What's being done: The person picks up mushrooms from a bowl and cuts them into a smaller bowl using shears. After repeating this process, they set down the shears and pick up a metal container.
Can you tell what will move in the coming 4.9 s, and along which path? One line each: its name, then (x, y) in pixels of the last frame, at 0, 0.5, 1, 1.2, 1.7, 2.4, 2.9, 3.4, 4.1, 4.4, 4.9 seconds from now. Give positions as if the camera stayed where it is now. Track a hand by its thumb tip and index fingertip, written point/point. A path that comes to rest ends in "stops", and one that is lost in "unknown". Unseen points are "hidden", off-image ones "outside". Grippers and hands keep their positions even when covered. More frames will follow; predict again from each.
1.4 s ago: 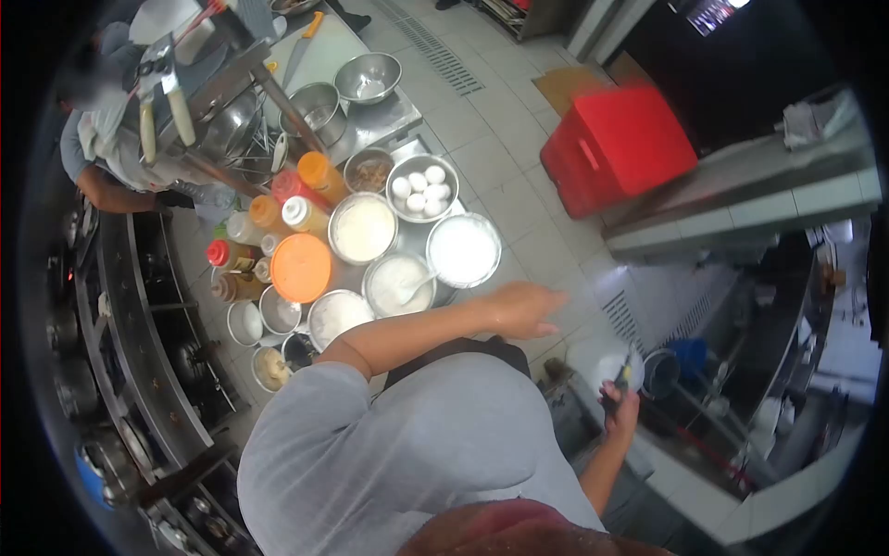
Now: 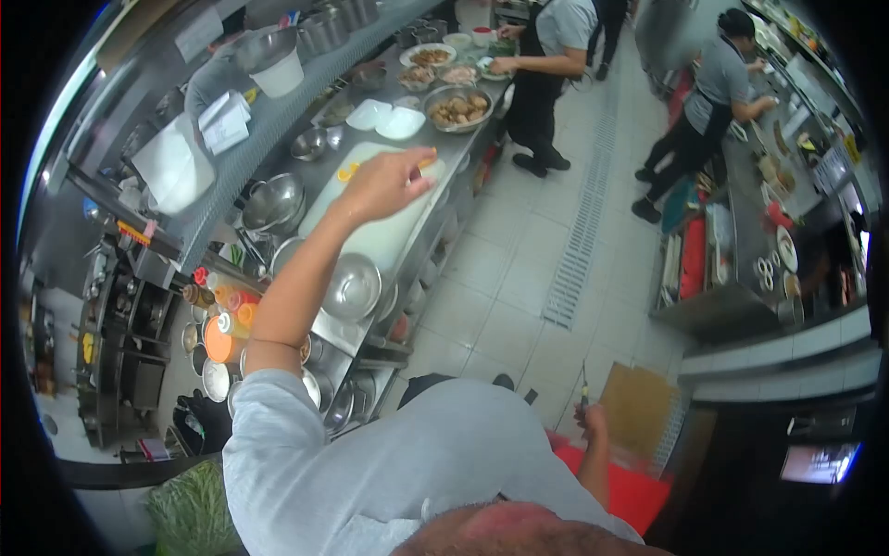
green and yellow kitchen shears: (583, 392) (576, 226) (567, 178) (570, 161) (563, 163) hidden hidden (550, 167) (544, 130) (524, 102) (488, 94)
small deep steel bowl: hidden hidden outside outside (423, 97) (293, 217) (265, 253) (271, 251) (387, 167) (380, 185) (382, 186)
left hand: (431, 183)/(431, 158) (375, 3)/outside (385, 3)/(377, 4) (422, 14)/(417, 11) (455, 119)/(448, 114) (295, 229)/(304, 231) (275, 285)/(280, 272) (278, 284)/(282, 272) (407, 177)/(401, 181) (404, 195)/(395, 200) (438, 113)/(427, 109)
right hand: (578, 402)/(580, 410) (571, 233)/(580, 240) (569, 186)/(578, 190) (573, 169)/(583, 170) (567, 169)/(576, 170) (567, 192)/(572, 187) (551, 174)/(560, 175) (556, 173)/(566, 175) (542, 134)/(549, 139) (524, 111)/(533, 112) (490, 102)/(498, 102)

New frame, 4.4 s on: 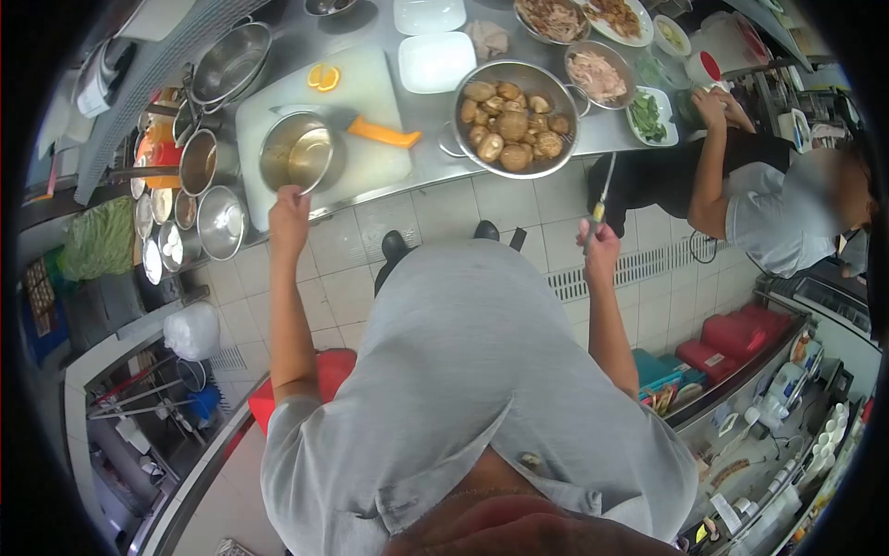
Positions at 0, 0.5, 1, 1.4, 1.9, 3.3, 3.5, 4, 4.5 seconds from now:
green and yellow kitchen shears: (599, 211) (578, 149) (575, 134) (547, 117) (565, 124) (494, 181) (493, 183) (493, 180) (443, 171)
two-handled steel bowl of mushrooms: (514, 120) (515, 121) (508, 117) (478, 109) stops
brown shiitake mushroom: hidden hidden hidden (447, 85) (440, 87) (447, 133) (446, 134) (456, 140) (335, 116)
left hand: (305, 195)/(297, 190) (449, 123)/(447, 99) (429, 98)/(438, 91) (440, 84)/(447, 57) (445, 94)/(445, 74) (450, 144)/(448, 122) (448, 145)/(448, 124) (448, 147)/(452, 125) (325, 127)/(308, 112)
right hand: (580, 221)/(588, 234) (564, 163)/(573, 172) (557, 154)/(568, 159) (532, 138)/(543, 141) (552, 140)/(575, 151) (492, 209)/(527, 208) (492, 211)/(525, 209) (489, 206)/(523, 210) (442, 206)/(453, 200)

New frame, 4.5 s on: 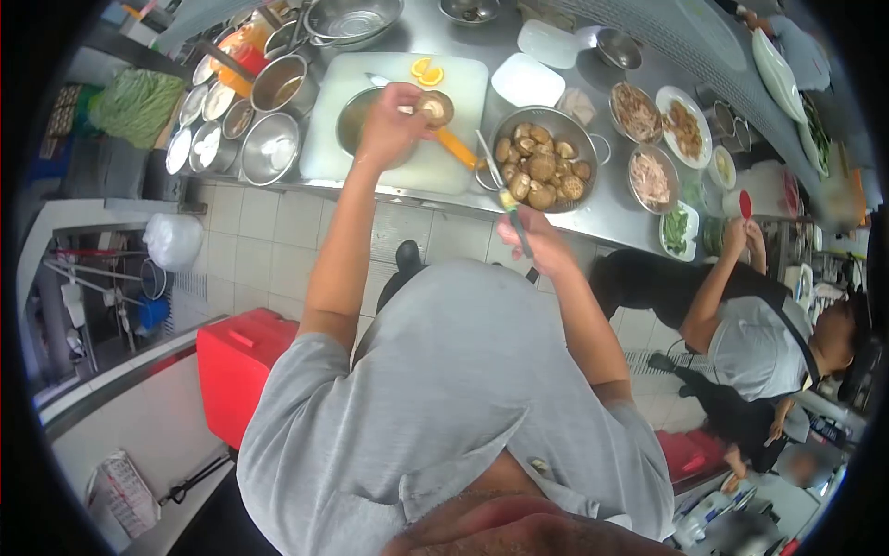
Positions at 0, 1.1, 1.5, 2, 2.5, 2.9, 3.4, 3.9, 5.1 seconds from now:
green and yellow kitchen shears: (507, 199) (399, 167) (400, 167) (405, 167) (565, 210) (586, 234) (559, 226) (555, 231) (467, 187)
brown shiitake mushroom: (433, 108) (377, 128) (374, 130) (372, 135) (388, 130) (388, 130) (388, 130) (388, 130) hidden
brown shiitake mushroom: hidden hidden hidden hidden hidden (543, 159) (533, 148) (541, 163) (419, 116)
left hand: (428, 112)/(419, 91) (363, 128)/(356, 126) (358, 129)/(352, 127) (360, 126)/(354, 122) (547, 178)/(545, 147) (551, 161)/(548, 147) (526, 131)/(540, 137) (538, 149)/(546, 150) (413, 117)/(403, 107)
right hand: (496, 226)/(500, 227) (393, 184)/(421, 198) (393, 184)/(421, 200) (399, 184)/(427, 200) (552, 222)/(554, 242) (570, 243)/(573, 263) (543, 250)/(563, 264) (540, 257)/(570, 266) (460, 212)/(471, 217)

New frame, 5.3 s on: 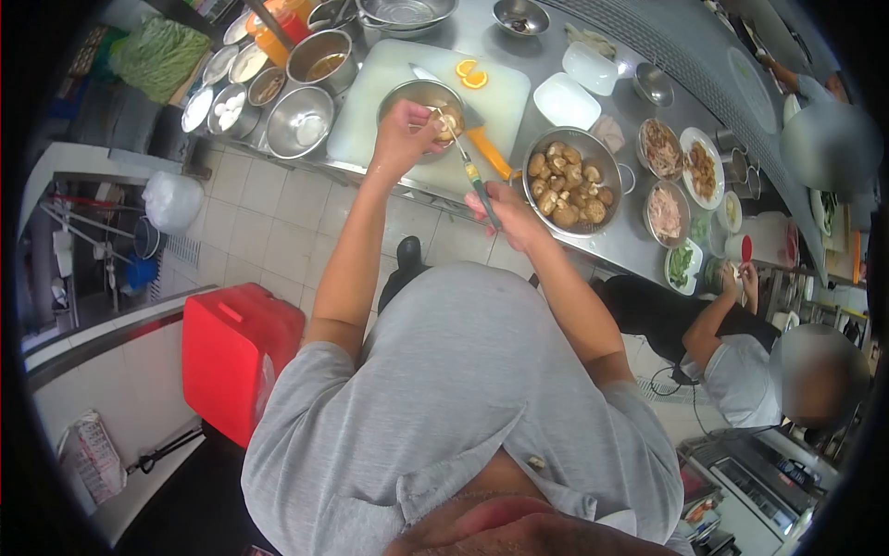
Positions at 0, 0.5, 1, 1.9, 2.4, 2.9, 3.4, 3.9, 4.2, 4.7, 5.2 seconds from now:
green and yellow kitchen shears: (471, 171) (451, 159) (559, 223) (578, 258) (570, 254) (574, 252) (577, 248) (522, 206) (473, 179) (464, 183) (481, 192)
brown shiitake mushroom: (443, 125) (424, 132) hidden hidden hidden hidden hidden hidden hidden hidden hidden
brown shiitake mushroom: hidden hidden hidden (568, 184) (555, 196) (555, 195) (549, 183) (502, 138) (446, 125) (422, 126) hidden
left hand: (439, 122)/(429, 114) (410, 120)/(407, 119) (528, 150)/(524, 132) (572, 186)/(579, 176) (562, 192)/(566, 190) (562, 193)/(567, 191) (556, 181)/(558, 175) (497, 137)/(488, 126) (442, 126)/(432, 121) (409, 108)/(397, 94) (647, 197)/(648, 180)
right hand: (463, 195)/(472, 206) (444, 178)/(463, 195) (549, 240)/(552, 256) (565, 284)/(589, 291) (559, 276)/(578, 290) (561, 274)/(579, 291) (562, 264)/(574, 283) (513, 230)/(519, 236) (467, 205)/(482, 219) (459, 210)/(489, 221) (488, 204)/(493, 211)

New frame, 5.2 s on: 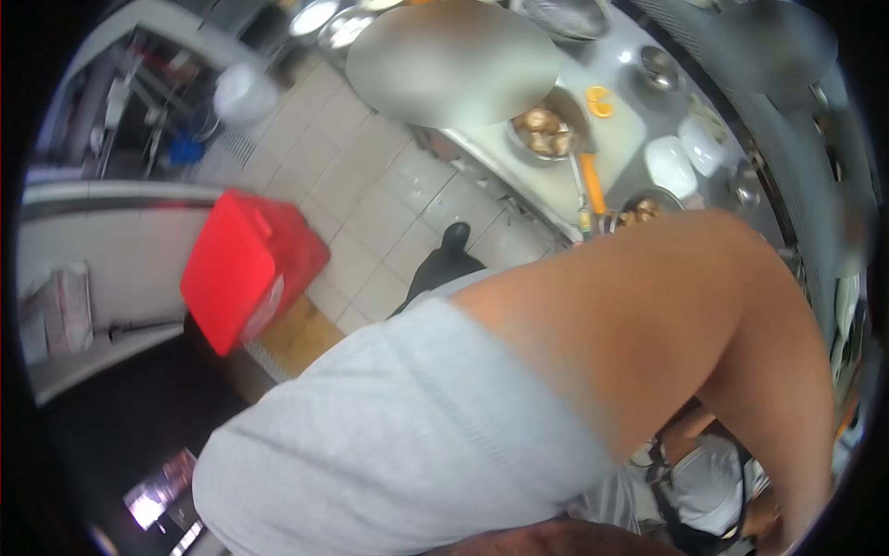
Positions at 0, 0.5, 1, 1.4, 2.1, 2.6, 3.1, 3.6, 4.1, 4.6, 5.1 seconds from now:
green and yellow kitchen shears: (583, 215) (652, 305) (653, 317) (642, 311) (632, 300) (632, 301) (631, 303) (630, 297) (584, 191) (566, 178) (652, 280)
brown shiitake mushroom: hidden hidden (637, 251) (658, 243) (645, 246) (642, 246) (640, 248) (647, 218) (577, 135) (539, 116) hidden
left hand: (715, 283)/(720, 269) (721, 275)/(722, 258) (635, 247)/(643, 235) (653, 248)/(664, 235) (638, 257)/(648, 240) (635, 255)/(646, 242) (633, 252)/(647, 242) (641, 220)/(644, 204) (565, 136)/(563, 126) (537, 107)/(534, 102) (658, 226)/(664, 210)
right hand: (586, 229)/(586, 237) (636, 314)/(634, 329) (635, 326)/(635, 339) (621, 330)/(635, 345) (614, 318)/(621, 337) (612, 317)/(618, 335) (618, 311)/(615, 331) (623, 314)/(610, 313) (573, 208)/(571, 225) (556, 189)/(565, 214) (642, 288)/(627, 301)

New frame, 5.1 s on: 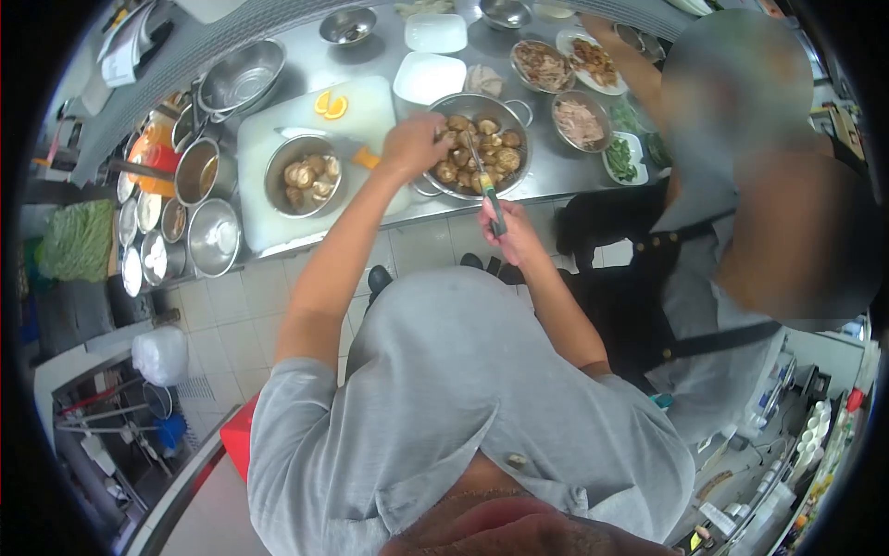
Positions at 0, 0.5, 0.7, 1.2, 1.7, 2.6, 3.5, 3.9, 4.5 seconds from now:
green and yellow kitchen shears: (486, 183) (527, 205) (514, 182) (475, 167) (519, 221) (494, 219) (508, 213) (510, 212) (519, 211)
brown shiitake mushroom: hidden (468, 141) (454, 163) (453, 182) (446, 171) (448, 167) (441, 170) (316, 163) (315, 167)
left hand: (447, 141)/(440, 124) (473, 152)/(470, 129) (463, 181)/(458, 158) (461, 201)/(458, 176) (449, 187)/(451, 159) (454, 181)/(451, 159) (444, 180)/(444, 154) (322, 160)/(312, 136) (454, 176)/(456, 165)
right hand: (483, 200)/(488, 219) (516, 227)/(527, 238) (508, 212)/(515, 209) (475, 188)/(481, 182) (518, 248)/(539, 250) (492, 246)/(521, 252) (501, 232)/(519, 248) (504, 231)/(520, 246) (513, 234)/(529, 245)

